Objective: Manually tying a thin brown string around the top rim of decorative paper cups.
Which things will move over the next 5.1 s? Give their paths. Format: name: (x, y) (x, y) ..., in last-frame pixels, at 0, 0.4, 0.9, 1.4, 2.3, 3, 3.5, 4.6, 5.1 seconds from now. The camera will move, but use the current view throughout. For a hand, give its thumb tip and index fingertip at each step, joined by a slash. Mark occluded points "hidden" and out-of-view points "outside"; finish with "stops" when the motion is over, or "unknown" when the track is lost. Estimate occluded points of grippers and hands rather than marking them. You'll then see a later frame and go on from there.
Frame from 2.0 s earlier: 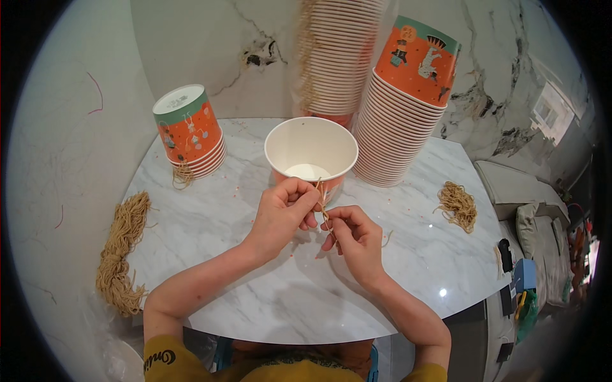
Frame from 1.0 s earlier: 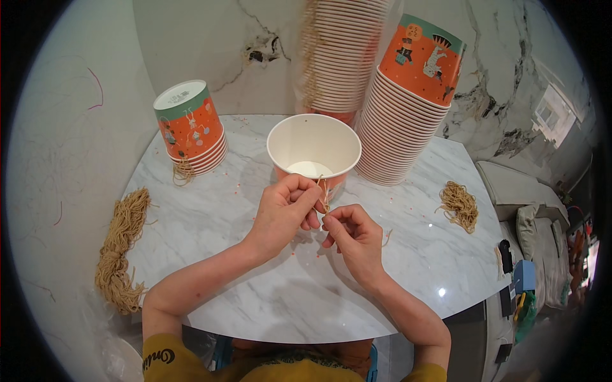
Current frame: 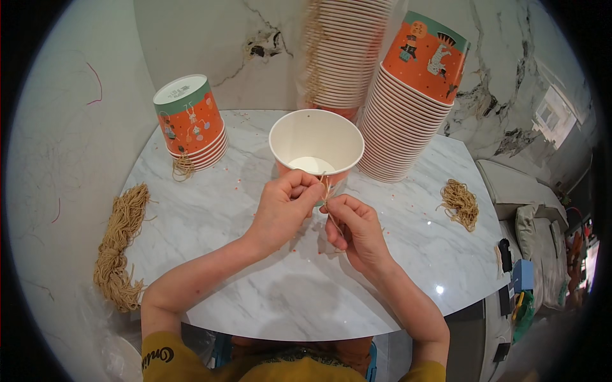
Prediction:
left hand: (321, 185)/(321, 193) (326, 197)/(326, 202) (322, 193)/(322, 198) (321, 191)/(323, 198) (320, 190)/(322, 197) (319, 189)/(320, 196) (323, 192)/(325, 196) unknown
right hand: (333, 199)/(324, 211) (338, 204)/(328, 213) (333, 214)/(327, 214) (331, 214)/(328, 218) (337, 209)/(328, 212) (329, 215)/(326, 220) (332, 200)/(320, 210) (320, 224)/(321, 223) (324, 223)/(328, 221)

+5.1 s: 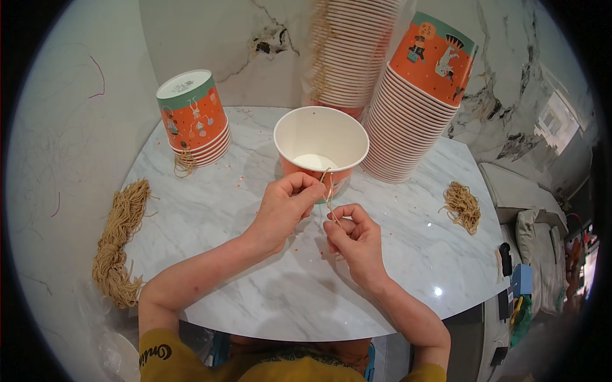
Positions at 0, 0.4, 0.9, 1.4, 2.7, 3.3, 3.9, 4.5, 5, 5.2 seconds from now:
orange and green paper cup: (320, 152) (320, 152) (320, 152) (320, 152) (336, 152) (339, 154) (336, 156) stops
thin brown string: (330, 210) (330, 211) (329, 212) (330, 214) (323, 223) (324, 223) (325, 224) (335, 219) (326, 226) (325, 228)
right hand: (328, 223)/(331, 220) (330, 220)/(334, 225) (329, 222)/(334, 226) (322, 232)/(318, 233) (324, 243)/(319, 235) (323, 242)/(320, 234) (321, 232)/(316, 230) (328, 225)/(324, 233) (322, 237)/(323, 244) (321, 245)/(323, 246)

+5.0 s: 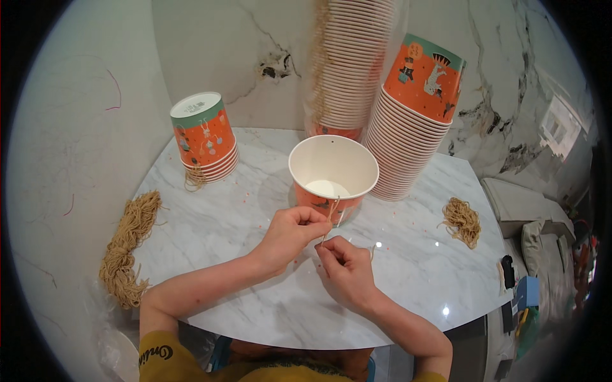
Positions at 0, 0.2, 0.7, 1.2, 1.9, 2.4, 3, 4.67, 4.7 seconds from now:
thin brown string: (323, 239) (322, 240) (313, 249) (309, 251) (307, 253) (307, 251) (354, 213) (346, 206) (346, 206)
left hand: (329, 225)/(329, 225) (334, 215)/(332, 217) (332, 205)/(327, 208) (324, 202)/(320, 206) (324, 206)/(318, 211) (320, 198)/(317, 204) (331, 252)/(331, 248) (341, 231)/(346, 205) (341, 230)/(344, 204)
right hand: (320, 250)/(321, 256) (318, 257)/(321, 258) (318, 272)/(323, 277) (314, 273)/(318, 277) (312, 273)/(316, 276) (312, 274)/(314, 274) (363, 223)/(355, 227) (365, 214)/(361, 207) (364, 215)/(360, 207)

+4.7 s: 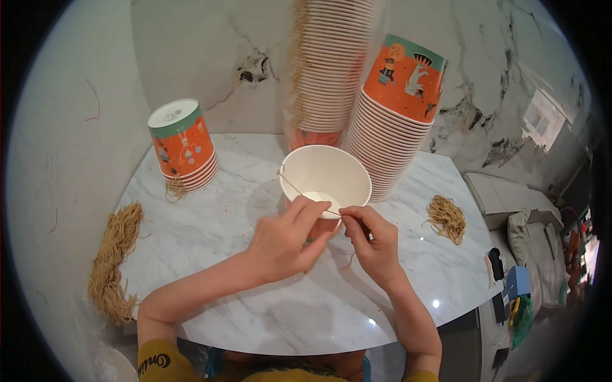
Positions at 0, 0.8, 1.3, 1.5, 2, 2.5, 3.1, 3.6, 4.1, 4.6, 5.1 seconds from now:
thin brown string: (330, 212) (338, 202) (344, 201) (350, 201) (347, 202) (373, 202) (368, 187) (367, 185) (367, 184) (367, 184) (357, 174)
left hand: (326, 237)/(328, 211) (323, 231)/(326, 212) (303, 213)/(301, 204) (315, 224)/(315, 212) (336, 251)/(339, 244) (312, 225)/(310, 229) (308, 234)/(308, 234) (315, 238)/(314, 236) (312, 237)/(312, 232) (314, 231)/(313, 224) (317, 218)/(326, 209)
right hand: (348, 220)/(344, 212) (349, 219)/(347, 207) (349, 219)/(347, 205) (352, 217)/(356, 191) (356, 217)/(350, 198) (388, 198)/(386, 187) (379, 207)/(383, 199) (327, 241)/(328, 230) (326, 241)/(328, 233) (331, 234)/(334, 231) (337, 225)/(339, 226)

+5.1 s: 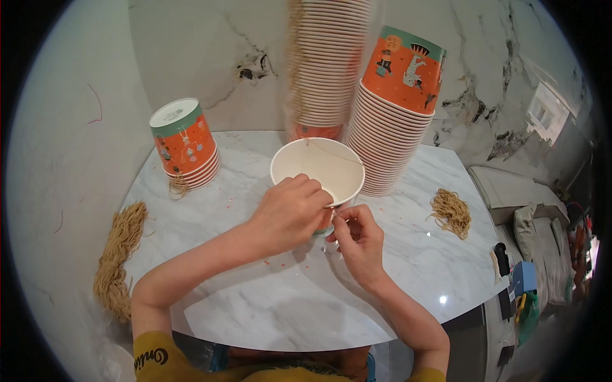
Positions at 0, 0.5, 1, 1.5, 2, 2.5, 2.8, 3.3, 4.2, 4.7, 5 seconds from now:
orange and green paper cup: (317, 183) (311, 188) (312, 189) (307, 191) (307, 190) (303, 188) (305, 188) (307, 188) (304, 188) (318, 183) (326, 183)
thin brown string: (358, 168) (350, 163) (351, 162) (348, 163) (346, 163) (343, 160) (343, 161) (335, 194) (341, 190) (346, 187) (346, 187)
left hand: (318, 212)/(327, 203) (328, 217)/(331, 209) (330, 215)/(334, 206) (331, 211)/(332, 213) (330, 212)/(328, 214) (327, 205)/(324, 208) (326, 194)/(320, 196) (311, 176)/(305, 179) (316, 242)/(316, 242) (310, 218)/(310, 221) (328, 215)/(329, 216)
right hand: (338, 220)/(340, 221) (341, 215)/(344, 217) (339, 215)/(342, 217) (336, 216)/(339, 222) (337, 215)/(341, 219) (336, 218)/(342, 215) (336, 221)/(342, 215) (347, 218)/(351, 213) (325, 227)/(327, 230) (325, 231)/(331, 226) (329, 229)/(332, 223)

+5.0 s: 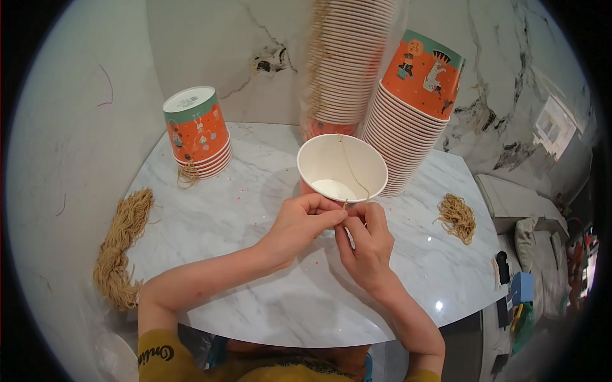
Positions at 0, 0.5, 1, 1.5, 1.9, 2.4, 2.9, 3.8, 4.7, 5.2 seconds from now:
orange and green paper cup: (340, 180) (342, 179) (343, 180) (342, 179) (343, 182) (344, 182) (343, 182) (361, 190) stops
left hand: (342, 211)/(342, 212) (330, 207)/(329, 210) (334, 220)/(334, 220) (338, 213)/(334, 212) (333, 207)/(331, 209) (334, 212)/(338, 213) (334, 217)/(334, 215) (337, 216)/(333, 221) (333, 212)/(334, 213) (325, 208)/(325, 204)
right hand: (340, 225)/(344, 220) (349, 222)/(354, 215) (349, 227)/(350, 222) (346, 232)/(343, 223) (350, 228)/(349, 214) (348, 225)/(349, 211) (345, 229)/(342, 219) (338, 238)/(337, 232) (342, 227)/(343, 221) (339, 211)/(342, 205)

